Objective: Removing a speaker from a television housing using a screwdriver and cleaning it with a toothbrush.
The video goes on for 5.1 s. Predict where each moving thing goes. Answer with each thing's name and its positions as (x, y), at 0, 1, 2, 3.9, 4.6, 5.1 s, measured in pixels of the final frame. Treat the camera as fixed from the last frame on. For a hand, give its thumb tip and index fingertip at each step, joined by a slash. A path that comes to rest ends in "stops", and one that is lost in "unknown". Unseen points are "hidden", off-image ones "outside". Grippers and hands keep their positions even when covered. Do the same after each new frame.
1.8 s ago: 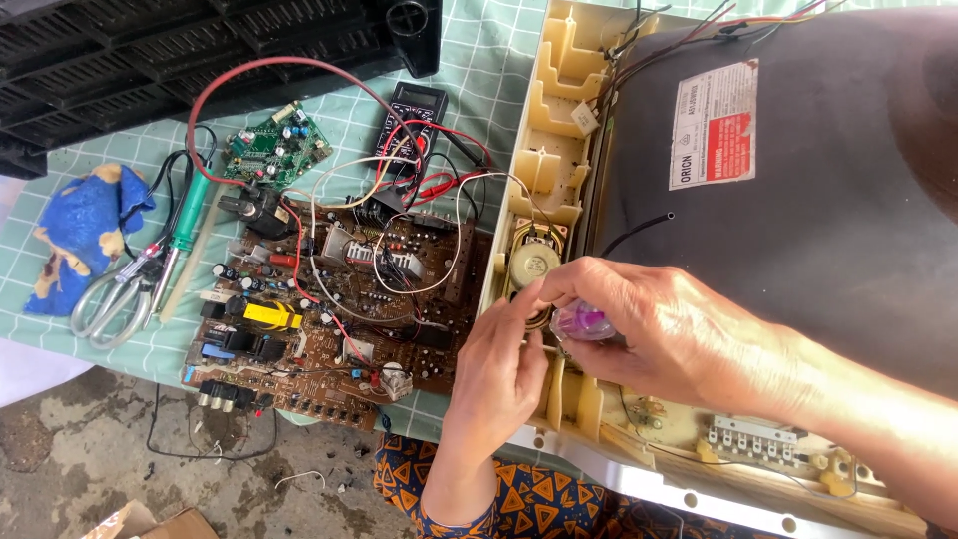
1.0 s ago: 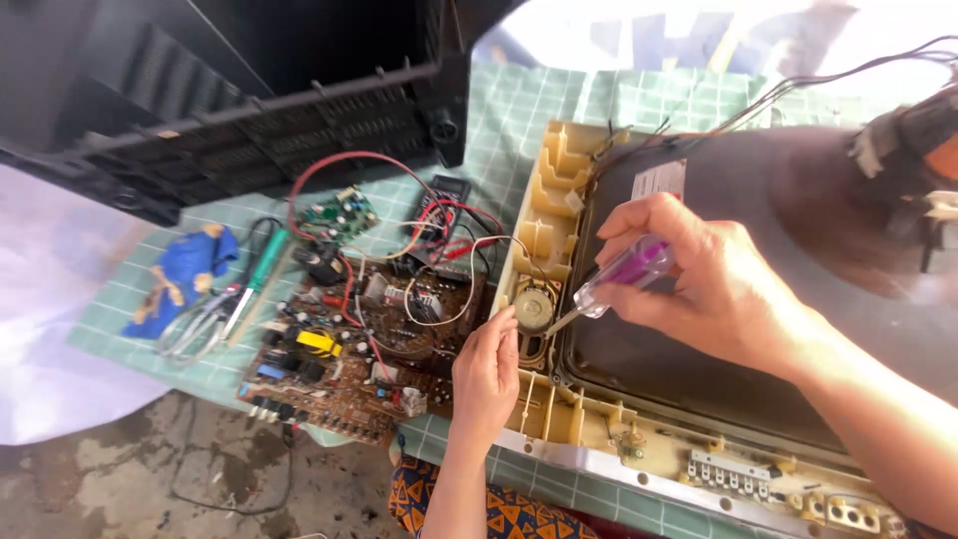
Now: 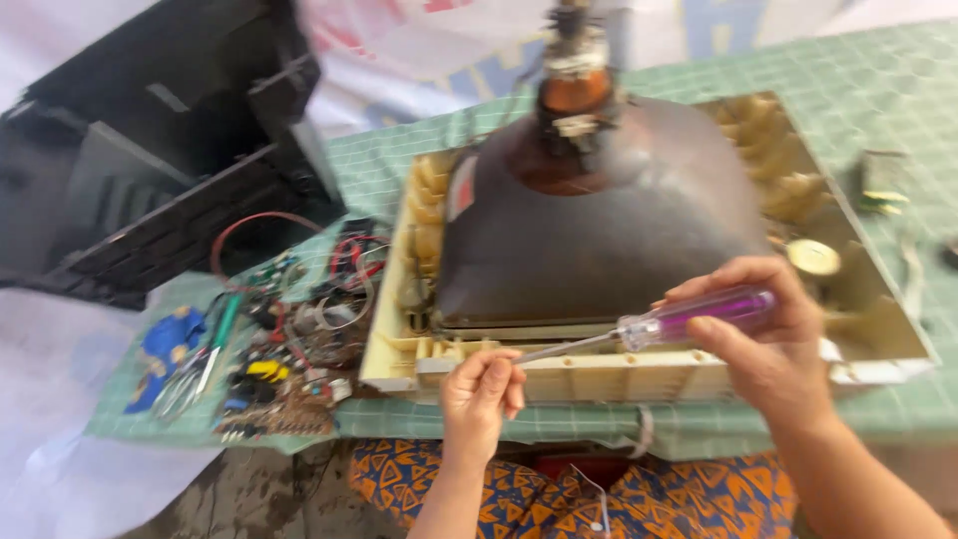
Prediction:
purple-handled screwdriver: (647, 329) (752, 491) outside hidden hidden hidden
oval speaker: (421, 299) (421, 299) (421, 299) hidden (425, 284) (365, 254)
left hand: (505, 365)/(521, 358) (724, 483)/(716, 500) (615, 472)/(625, 465) (422, 306)/(413, 270) (434, 291)/(413, 276) (354, 257)/(354, 250)
right hand: (692, 326)/(721, 288) (705, 507)/(716, 506) outside (758, 291)/(751, 281) (700, 309)/(700, 288) (706, 312)/(709, 287)

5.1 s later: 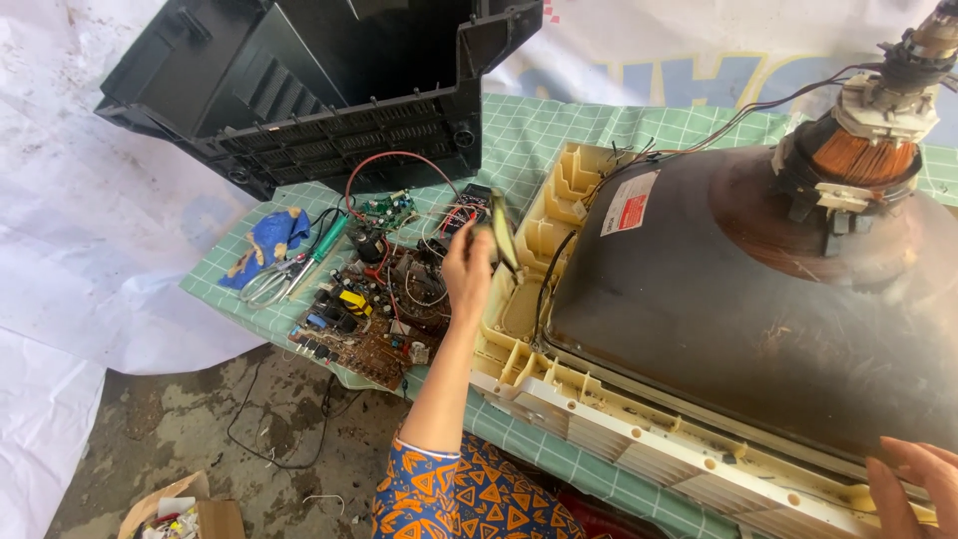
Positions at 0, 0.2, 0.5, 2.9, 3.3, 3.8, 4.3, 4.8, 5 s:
oval speaker: (498, 240) (486, 252) (482, 318) (485, 311) stops
left hand: (485, 238)/(483, 227) (451, 254)/(473, 245) (452, 306)/(489, 292) (463, 289)/(476, 283) (464, 297)/(480, 291) (462, 299)/(482, 290) (467, 297)/(487, 291) (474, 299)/(490, 296) (468, 302)/(484, 298)
right hand: (873, 467)/(889, 440) (870, 458)/(888, 439) (853, 439)/(862, 414) unknown

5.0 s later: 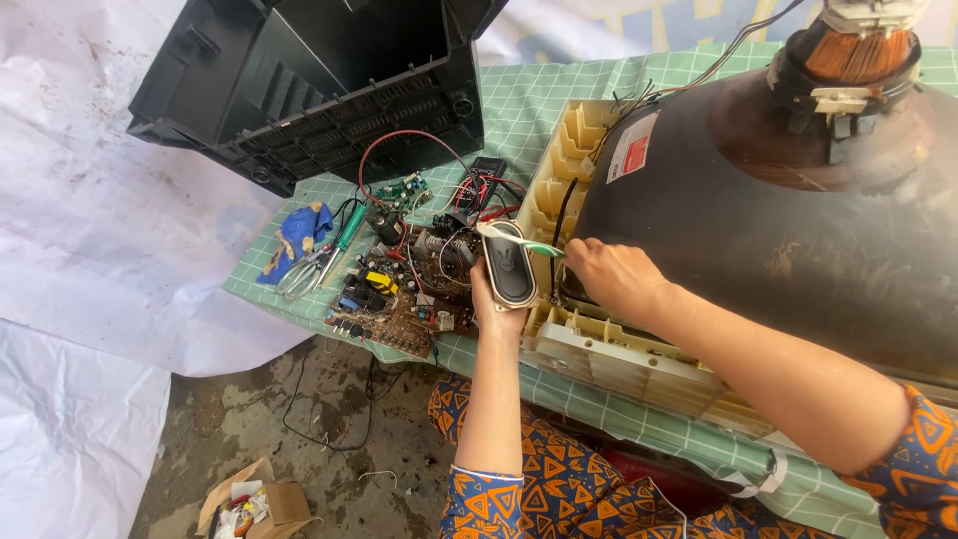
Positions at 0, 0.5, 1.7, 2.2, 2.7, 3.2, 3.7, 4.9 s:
green and white toothbrush: (545, 249) (558, 237) (562, 238) (551, 246) (555, 239) (555, 247) (543, 249) (534, 266)

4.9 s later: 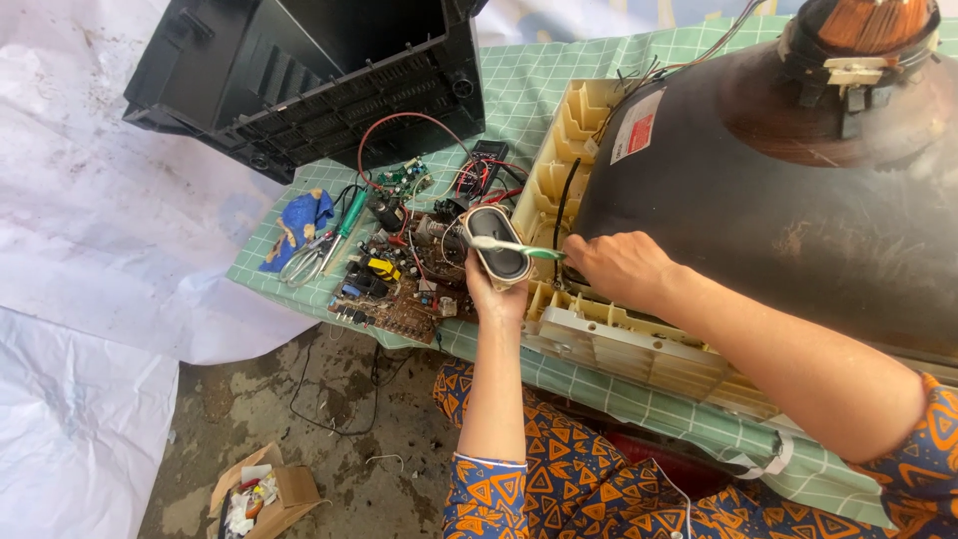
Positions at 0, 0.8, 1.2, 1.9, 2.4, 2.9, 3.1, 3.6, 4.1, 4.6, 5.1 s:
oval speaker: (495, 244) (488, 235) (498, 226) (596, 219) (606, 220) (609, 219) (613, 221) (609, 221) (604, 219) (595, 218) (589, 218)
green and white toothbrush: (539, 252) (544, 243) (552, 240) (653, 227) (682, 244) (701, 214) (674, 239) (699, 213) (679, 233) (702, 211) (683, 251)
left hand: (475, 241)/(494, 238) (459, 239)/(475, 231) (486, 235)/(483, 231) (590, 231)/(573, 212) (604, 237)/(576, 206) (610, 238)/(579, 206) (618, 239)/(588, 207) (611, 243)/(578, 209) (607, 234)/(572, 203) (595, 235)/(568, 209) (587, 234)/(565, 214)
right hand: (581, 254)/(590, 256) (575, 248)/(594, 251) (584, 244)/(604, 246) (700, 249)/(721, 254) (733, 272)/(750, 271) (739, 251)/(757, 259) (720, 264)/(738, 267) (737, 252)/(754, 258) (723, 259)/(740, 263) (737, 247)/(756, 254) (736, 271)/(742, 281)

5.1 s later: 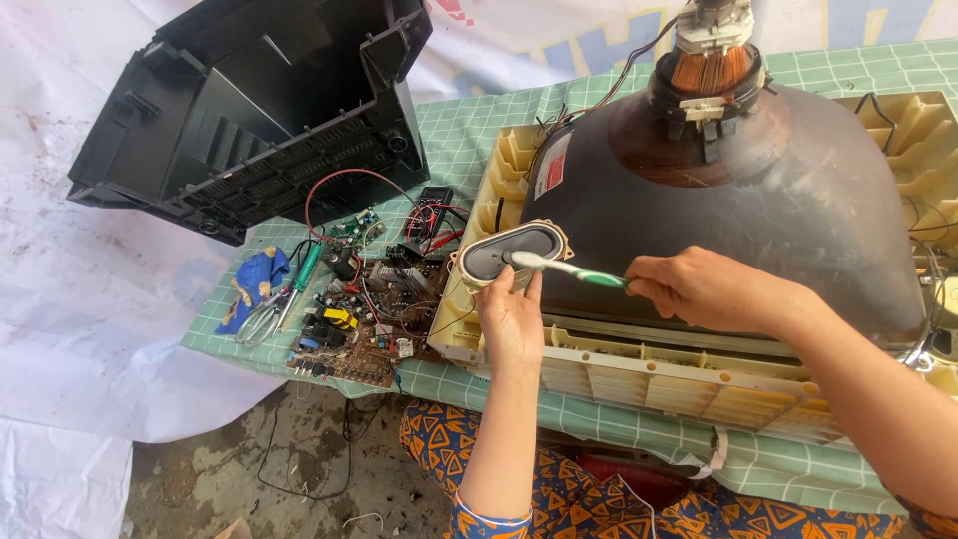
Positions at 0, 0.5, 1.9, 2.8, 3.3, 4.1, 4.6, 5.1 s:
oval speaker: (510, 255) (507, 253) (506, 255) (519, 253) (529, 248) (534, 249) (539, 249) (522, 250)
green and white toothbrush: (593, 275) (620, 241) (622, 233) (603, 236) (581, 269) (590, 231) (572, 252) (602, 227)
left hand: (509, 269)/(490, 253) (499, 267)/(485, 254) (501, 272)/(484, 250) (513, 267)/(492, 246) (516, 260)/(502, 246) (518, 258)/(507, 245) (525, 259)/(513, 245) (510, 260)/(497, 248)
right hand: (636, 288)/(645, 296) (662, 259)/(668, 261) (667, 255)/(672, 260) (638, 255)/(660, 264) (618, 268)/(637, 284) (621, 252)/(630, 256) (612, 260)/(615, 259) (635, 243)/(641, 244)

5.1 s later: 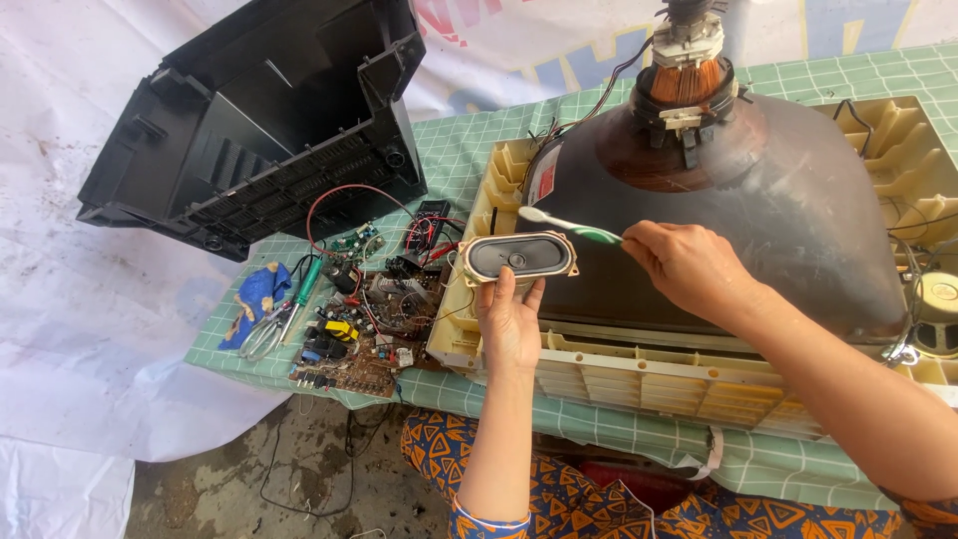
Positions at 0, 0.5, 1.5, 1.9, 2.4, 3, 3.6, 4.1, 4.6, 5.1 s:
oval speaker: (516, 256) (510, 256) (502, 260) (497, 260) (498, 259) (495, 259) (503, 261) (508, 259) (511, 260) (517, 261)
green and white toothbrush: (593, 232) (584, 255) (604, 251) (607, 257) (623, 225) (632, 225) (608, 237) (600, 239) (604, 234) (593, 236)
left hand: (505, 266)/(492, 254) (497, 268)/(488, 264) (487, 274)/(477, 257) (480, 273)/(472, 259) (477, 274)/(471, 259) (475, 274)/(469, 259) (483, 266)/(478, 261) (493, 265)/(484, 258) (497, 270)/(486, 257) (503, 268)/(493, 258)
right hand: (624, 246)/(631, 247) (621, 254)/(630, 263) (658, 248)/(650, 260) (657, 247)/(649, 253) (669, 227)/(663, 237) (676, 226)/(668, 231) (650, 234)/(651, 238) (637, 242)/(636, 244) (641, 235)/(643, 237) (630, 241)/(627, 238)

